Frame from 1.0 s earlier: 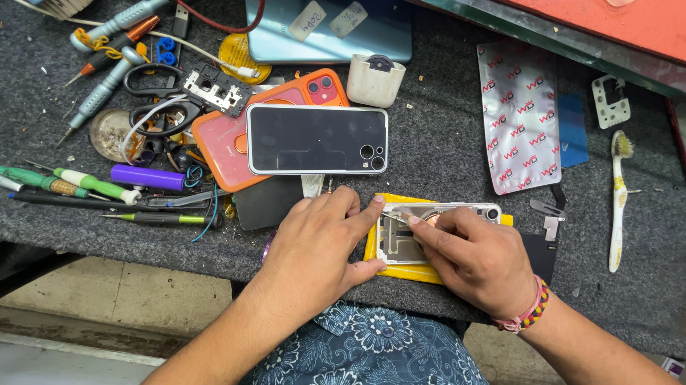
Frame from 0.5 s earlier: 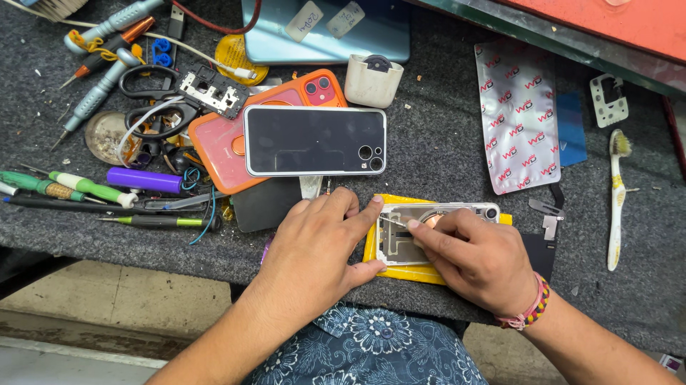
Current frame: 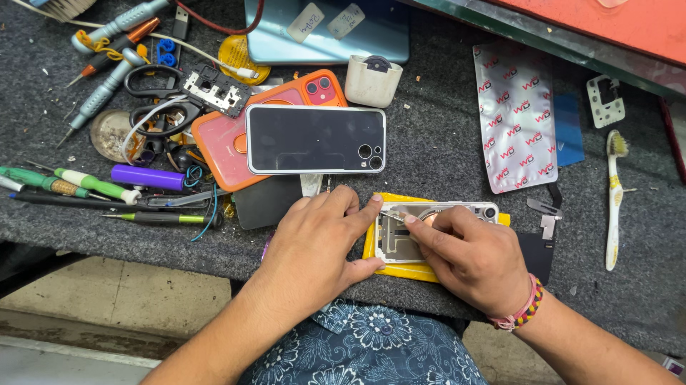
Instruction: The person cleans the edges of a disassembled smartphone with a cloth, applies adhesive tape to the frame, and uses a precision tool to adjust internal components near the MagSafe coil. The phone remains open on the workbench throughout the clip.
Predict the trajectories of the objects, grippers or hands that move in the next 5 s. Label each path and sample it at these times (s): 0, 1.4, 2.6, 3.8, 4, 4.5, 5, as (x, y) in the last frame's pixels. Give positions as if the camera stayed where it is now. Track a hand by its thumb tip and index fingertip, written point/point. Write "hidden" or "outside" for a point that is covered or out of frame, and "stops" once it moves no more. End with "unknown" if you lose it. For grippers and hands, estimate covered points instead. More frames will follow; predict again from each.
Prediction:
thin metal precision tool: (396, 216) (403, 216) (412, 216) (414, 221) (412, 219) (412, 215) (416, 215)
left hand: (379, 267)/(379, 198) (380, 272)/(383, 197) (388, 272)/(387, 200) (395, 257)/(392, 198) (395, 257)/(393, 201) (394, 254)/(393, 201) (393, 252)/(392, 199)
right hand: (421, 246)/(406, 222) (428, 254)/(413, 223) (434, 251)/(424, 226) (431, 251)/(425, 227) (430, 249)/(425, 224) stops

